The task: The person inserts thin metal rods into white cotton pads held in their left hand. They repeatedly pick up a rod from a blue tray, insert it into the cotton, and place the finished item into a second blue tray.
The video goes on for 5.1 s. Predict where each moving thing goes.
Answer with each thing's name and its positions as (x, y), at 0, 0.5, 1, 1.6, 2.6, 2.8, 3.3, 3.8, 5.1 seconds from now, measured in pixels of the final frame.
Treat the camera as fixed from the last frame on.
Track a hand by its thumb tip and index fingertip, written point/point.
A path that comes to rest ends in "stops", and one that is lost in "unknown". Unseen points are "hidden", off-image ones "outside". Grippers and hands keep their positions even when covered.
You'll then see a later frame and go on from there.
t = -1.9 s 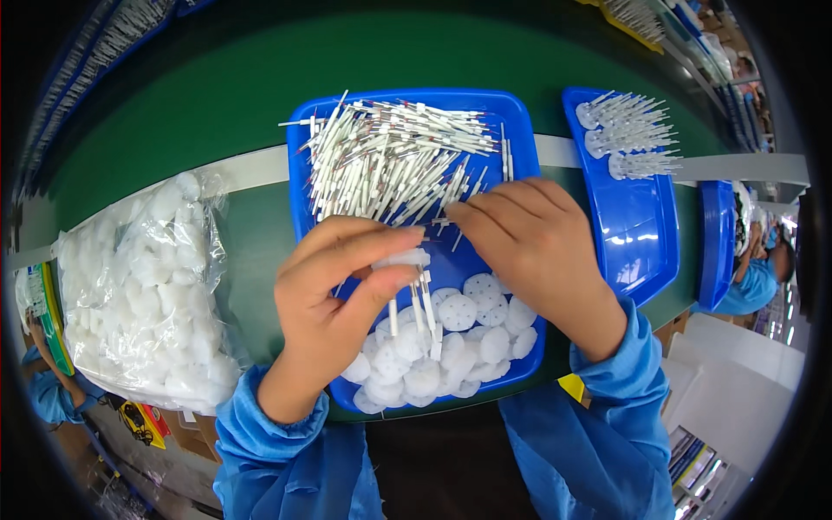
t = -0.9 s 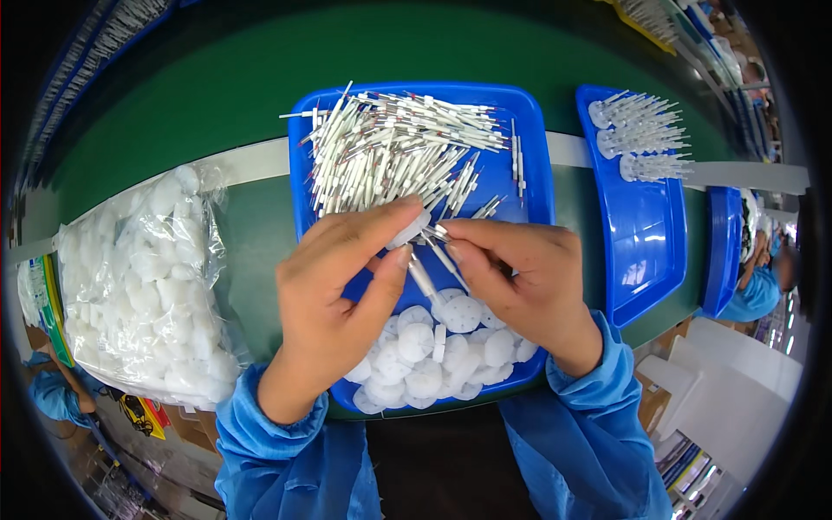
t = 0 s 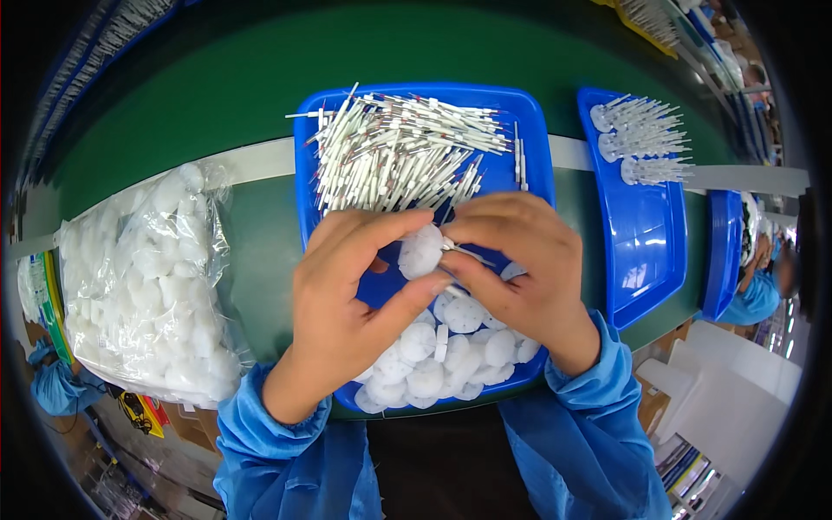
white round perforated disc: (421, 252) (435, 260) (331, 217) (410, 237) (411, 232) (410, 234) (421, 242) (427, 250) (443, 264)
thin white metal-tipped rod: hidden hidden (412, 241) (443, 245) (439, 233) (434, 232) (458, 237) hidden hidden
left hand: (436, 282)/(420, 213) (436, 286)/(446, 224) (334, 237)/(341, 183) (391, 266)/(420, 198) (396, 258)/(413, 214) (395, 259)/(409, 218) (422, 278)/(409, 219) (429, 279)/(428, 225) (432, 290)/(442, 242)
right hand: (447, 256)/(453, 223) (456, 261)/(456, 231) (451, 264)/(448, 252) (462, 254)/(474, 232) (442, 247)/(456, 236) (446, 249)/(459, 231) (453, 250)/(462, 214) (449, 263)/(450, 225) (464, 274)/(465, 240)

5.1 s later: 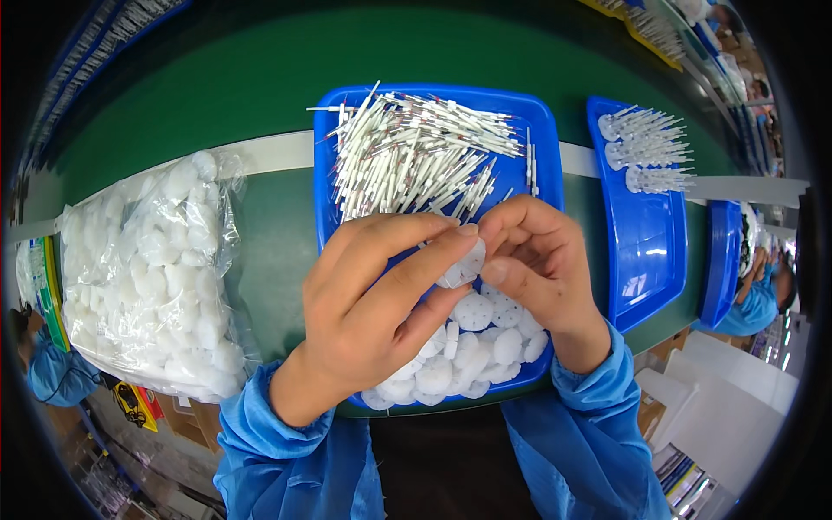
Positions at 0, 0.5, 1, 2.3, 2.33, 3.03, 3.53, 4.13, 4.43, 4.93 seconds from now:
white round perforated disc: (460, 260) (442, 264) (429, 267) (473, 244) (519, 224) hidden hidden hidden hidden hidden
white round perforated disc: (433, 341) (433, 341) (433, 341) (433, 341) (433, 341) (433, 341) (479, 317) (459, 198) (442, 196) (447, 196)
thin white metal-tipped rod: hidden hidden hidden hidden hidden hidden (489, 216) (477, 226) stops
left hand: (447, 286)/(463, 237) (427, 292)/(455, 246) (399, 284)/(417, 254) (385, 280)/(392, 263) (381, 278)/(389, 263) (369, 285)/(371, 279) (456, 319)/(475, 297) (431, 226)/(424, 186) (431, 219)/(435, 166) (426, 218)/(448, 171)
right hand: (480, 271)/(482, 237) (468, 280)/(469, 256) (458, 275)/(457, 261) (507, 257)/(509, 246) (546, 238)/(551, 229) (571, 244)/(570, 237) (510, 218)/(506, 207) (479, 235)/(481, 216) (478, 236)/(478, 214) (473, 238)/(477, 216)

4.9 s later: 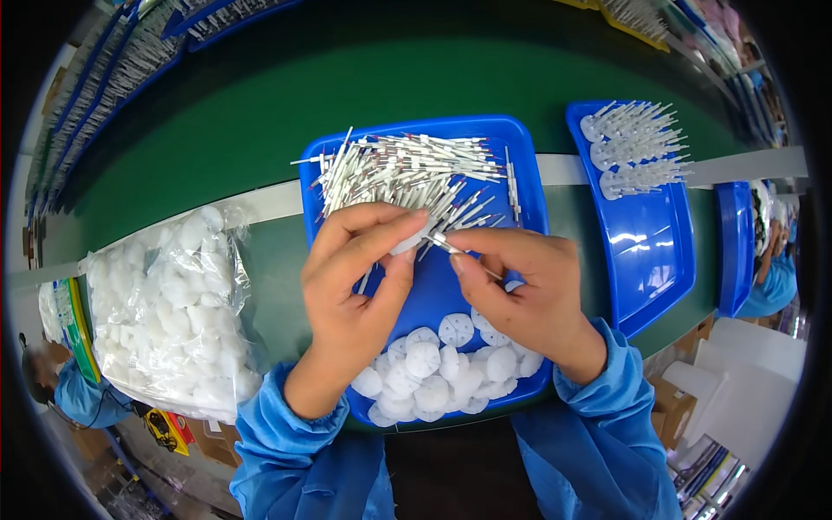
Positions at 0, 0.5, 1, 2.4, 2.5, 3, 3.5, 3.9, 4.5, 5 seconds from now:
white round perforated disc: (412, 237) (416, 248) (431, 252) (397, 259) (399, 251) (399, 243) (399, 238) (409, 246) (416, 255) (423, 259)
thin white metal-tipped rod: (458, 253) (440, 238) (473, 243) (422, 298) (431, 287) (429, 286) (439, 273) (436, 280) hidden hidden
thin white metal-tipped rod: hidden hidden hidden (463, 256) (466, 249) (467, 265) (435, 247) (435, 250) (435, 244) (457, 253)
left hand: (408, 252)/(417, 210) (413, 269)/(423, 221) (446, 284)/(429, 227) (405, 268)/(410, 232) (407, 263)/(411, 222) (403, 255)/(405, 218) (396, 254)/(397, 214) (397, 261)/(411, 223) (406, 274)/(412, 232) (430, 286)/(414, 232)
right hand: (452, 267)/(453, 246) (449, 251)/(454, 236) (460, 263)/(457, 227) (489, 259)/(489, 252) (490, 254)/(489, 249) (482, 267)/(475, 257) (447, 262)/(443, 242) (436, 271)/(442, 253) (443, 257)/(455, 244) (446, 262)/(447, 230)

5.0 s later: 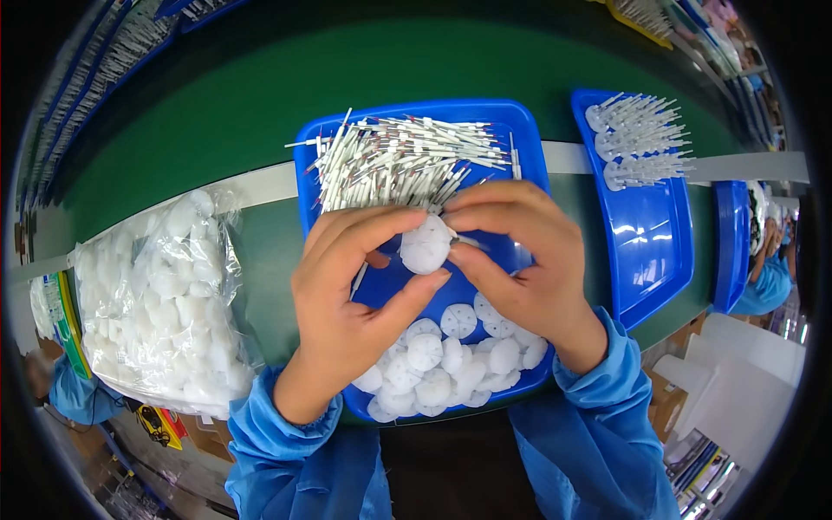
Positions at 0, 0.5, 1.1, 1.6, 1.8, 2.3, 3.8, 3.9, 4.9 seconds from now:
white round perforated disc: (425, 244) (442, 256) (389, 234) (412, 231) (408, 233) (404, 228) (444, 256) (444, 258) (401, 241)
thin white metal-tipped rod: hidden hidden (419, 282) (426, 283) (424, 283) (426, 275) hidden hidden (406, 300)
thin white metal-tipped rod: (464, 239) (448, 256) (430, 275) (443, 275) (442, 275) (444, 261) hidden hidden (424, 290)
thin white metal-tipped rod: hidden hidden (453, 225) (497, 235) (466, 240) (449, 239) hidden hidden (439, 280)
left hand: (435, 273)/(420, 216) (430, 275)/(447, 226) (399, 241)/(405, 203) (405, 245)/(408, 202) (406, 250)/(407, 207) (400, 251)/(411, 208) (436, 279)/(443, 240) (437, 281)/(443, 242) (399, 246)/(407, 205)
right hand: (452, 248)/(454, 214) (457, 253)/(455, 215) (487, 230)/(480, 221) (482, 251)/(498, 232) (461, 249)/(462, 228) (452, 255)/(452, 236) (461, 270)/(456, 232) (461, 270)/(457, 232) (459, 259)/(452, 235)

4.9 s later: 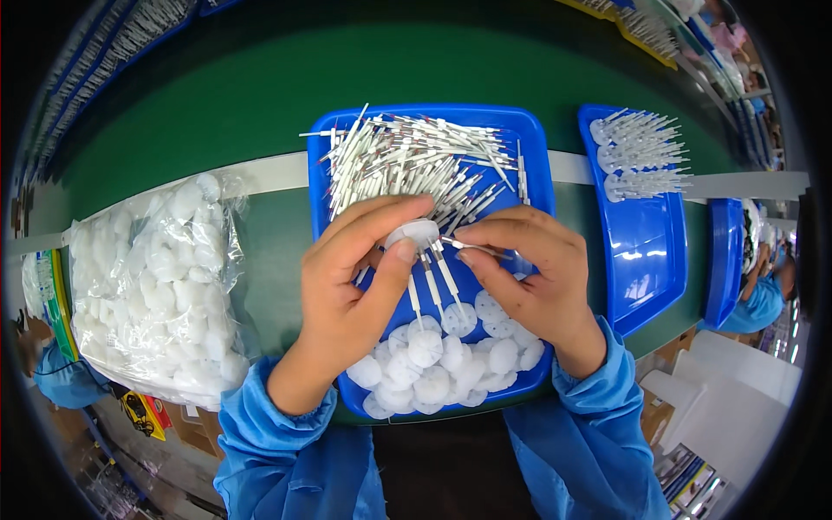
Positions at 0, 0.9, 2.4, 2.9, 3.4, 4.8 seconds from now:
white round perforated disc: (412, 235) (415, 229) (438, 257) (453, 263) (406, 246) (408, 227)
thin white metal-tipped rod: (432, 285) (414, 289) hidden hidden hidden hidden
thin white metal-tipped rod: hidden hidden hidden hidden (477, 202) (444, 241)
left hand: (410, 240)/(420, 200) (406, 244)/(419, 205) (436, 289)/(446, 234) (442, 292)/(459, 235) (375, 237)/(407, 213) (392, 250)/(405, 211)
right hand: (465, 257)/(461, 233) (466, 257)/(464, 240) (460, 266)/(462, 230) (469, 275)/(473, 243) (509, 209)/(502, 198) (459, 263)/(445, 239)

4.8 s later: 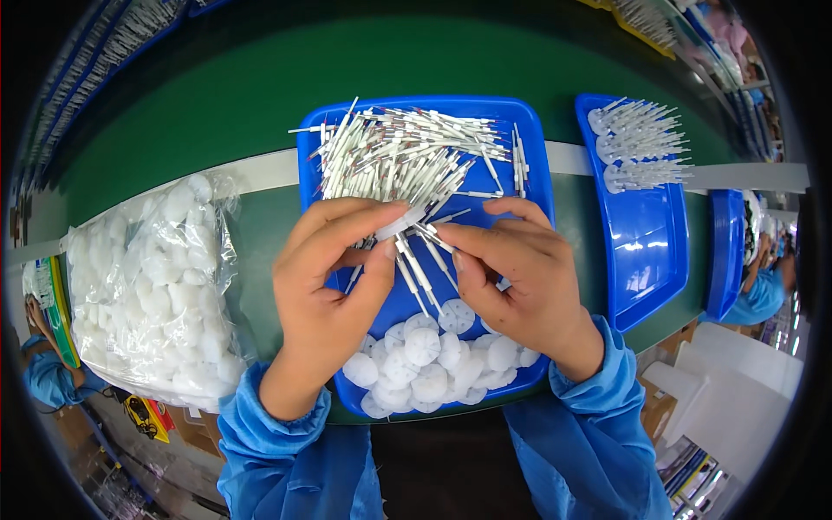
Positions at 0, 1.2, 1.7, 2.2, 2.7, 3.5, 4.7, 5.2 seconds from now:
white round perforated disc: (400, 224) (418, 254) (430, 275) (438, 275) (453, 259) (472, 259) (676, 195) (682, 210)
left hand: (385, 247)/(397, 207) (433, 282)/(424, 226) (427, 285)/(444, 244) (432, 288)/(445, 242) (411, 281)/(436, 207) (428, 264)/(433, 256) (389, 289)/(393, 281) (414, 299)/(431, 275)
right hand: (455, 259)/(439, 235) (476, 249)/(473, 217) (447, 276)/(454, 233) (457, 273)/(463, 238) (483, 269)/(481, 254) (470, 270)/(471, 257) (661, 214)/(663, 216) (495, 210)/(494, 200)

